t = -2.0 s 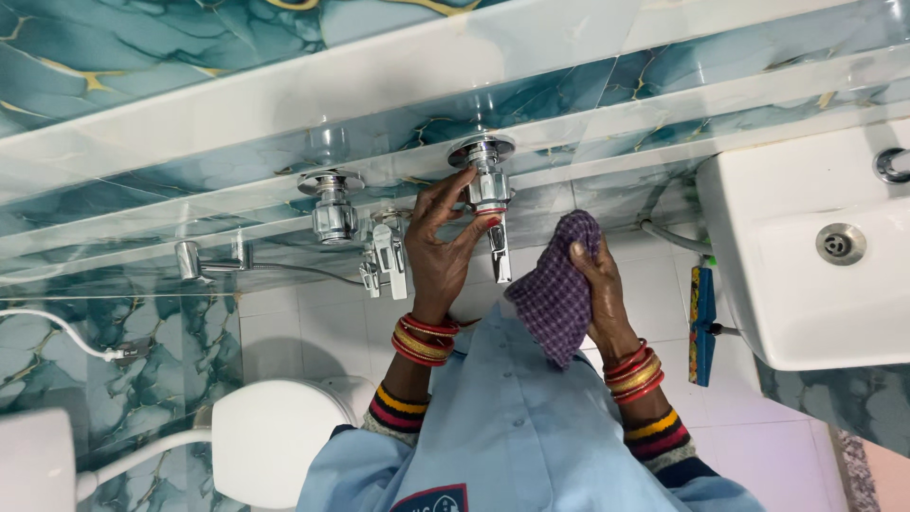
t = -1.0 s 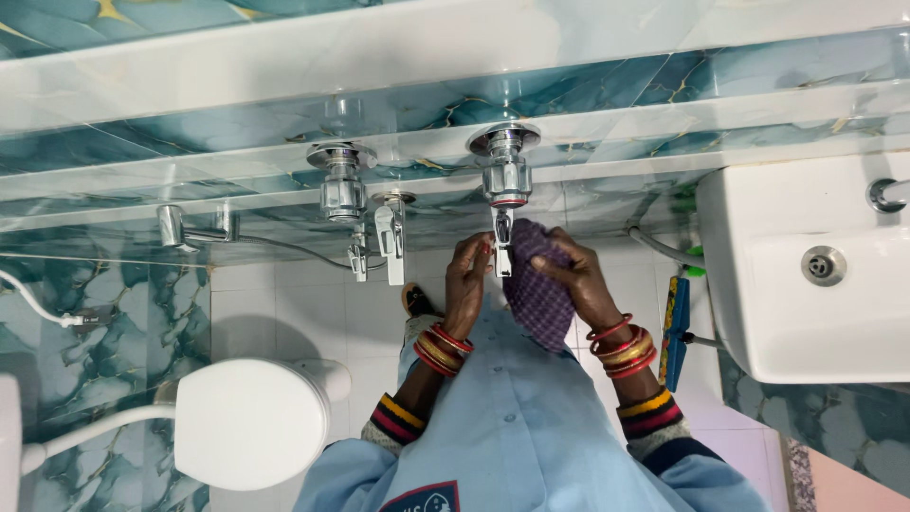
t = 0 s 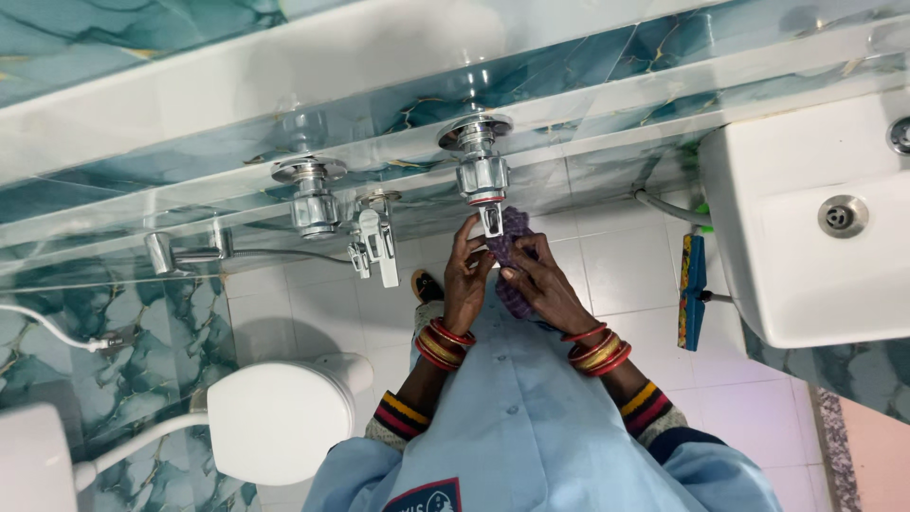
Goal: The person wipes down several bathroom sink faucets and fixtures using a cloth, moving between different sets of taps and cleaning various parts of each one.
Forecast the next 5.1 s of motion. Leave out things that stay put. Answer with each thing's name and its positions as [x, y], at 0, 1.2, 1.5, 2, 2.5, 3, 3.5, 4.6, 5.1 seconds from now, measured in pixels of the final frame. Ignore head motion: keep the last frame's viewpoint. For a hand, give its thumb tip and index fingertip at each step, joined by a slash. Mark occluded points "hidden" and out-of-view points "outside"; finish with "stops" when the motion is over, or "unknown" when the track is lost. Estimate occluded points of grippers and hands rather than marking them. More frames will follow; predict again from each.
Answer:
purple checked cloth: [510, 256] [501, 246] [520, 257] [505, 211] [508, 229] [512, 282] [528, 299] [457, 220] [469, 214]
left hand: [495, 253]/[474, 216] [462, 246]/[471, 229] [492, 258]/[471, 225] [492, 256]/[473, 221] [495, 253]/[476, 220] [497, 251]/[480, 217] [490, 252]/[486, 229] [485, 244]/[480, 221] [488, 240]/[485, 218]
right hand: [506, 273]/[504, 255] [501, 267]/[490, 252] [533, 225]/[519, 223] [506, 198]/[496, 198] [500, 219]/[507, 225] [510, 268]/[517, 270] [527, 274]/[523, 274] [480, 254]/[491, 216] [483, 256]/[493, 217]

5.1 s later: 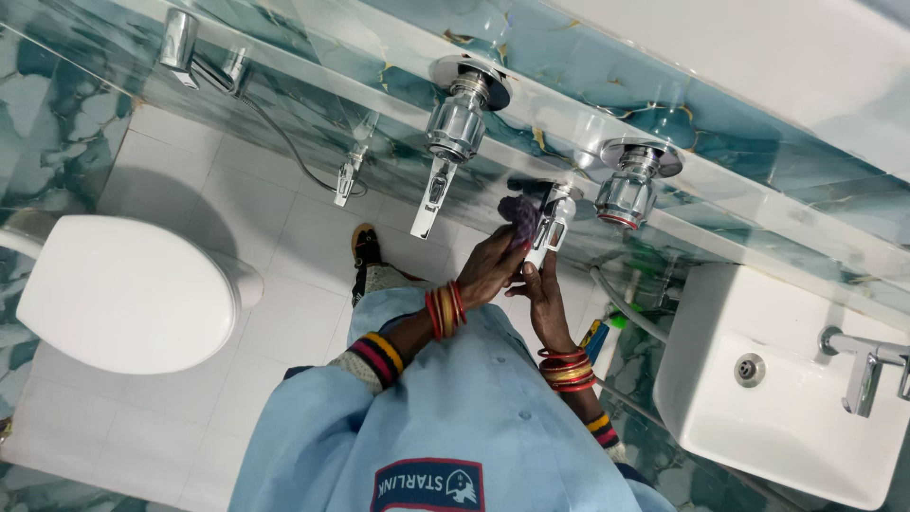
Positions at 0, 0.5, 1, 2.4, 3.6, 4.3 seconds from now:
purple checked cloth: [520, 218] [517, 199] [515, 221] [511, 243] [519, 220] [517, 229]
left hand: [527, 250]/[529, 229] [533, 238]/[538, 218] [521, 256]/[524, 236] [524, 290]/[518, 251] [528, 260]/[526, 254] [529, 274]/[530, 251]
right hand: [528, 264]/[542, 233] [529, 265]/[531, 240] [533, 262]/[525, 245] [547, 255]/[535, 234] [554, 248]/[535, 227] [551, 252]/[531, 235]

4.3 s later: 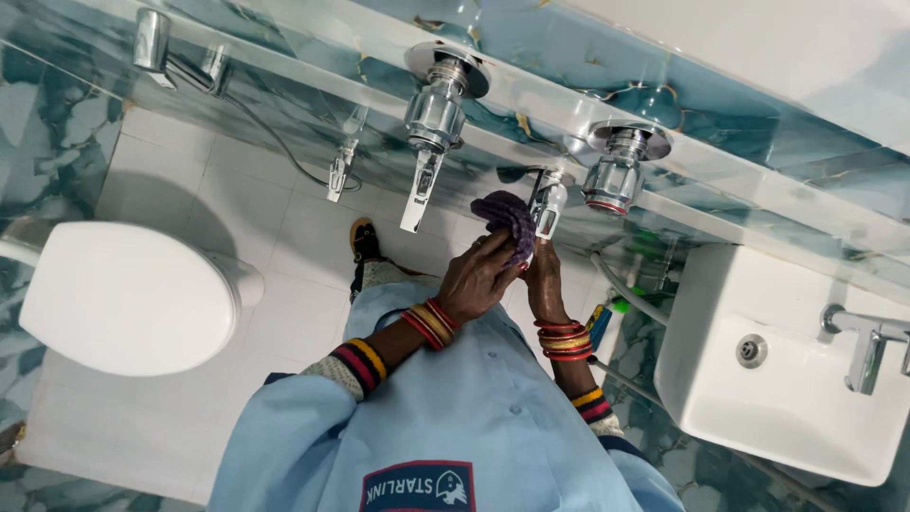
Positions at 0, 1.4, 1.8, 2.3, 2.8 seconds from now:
purple checked cloth: [508, 220] [518, 249] [533, 244] [507, 305] [496, 255]
left hand: [520, 265]/[521, 242] [532, 286]/[527, 263] [540, 287]/[538, 266] [496, 284]/[500, 281] [453, 217]/[451, 214]
right hand: [543, 243]/[524, 227] [555, 243]/[524, 236] [538, 258]/[529, 241] [543, 312]/[529, 297] [552, 257]/[557, 248]

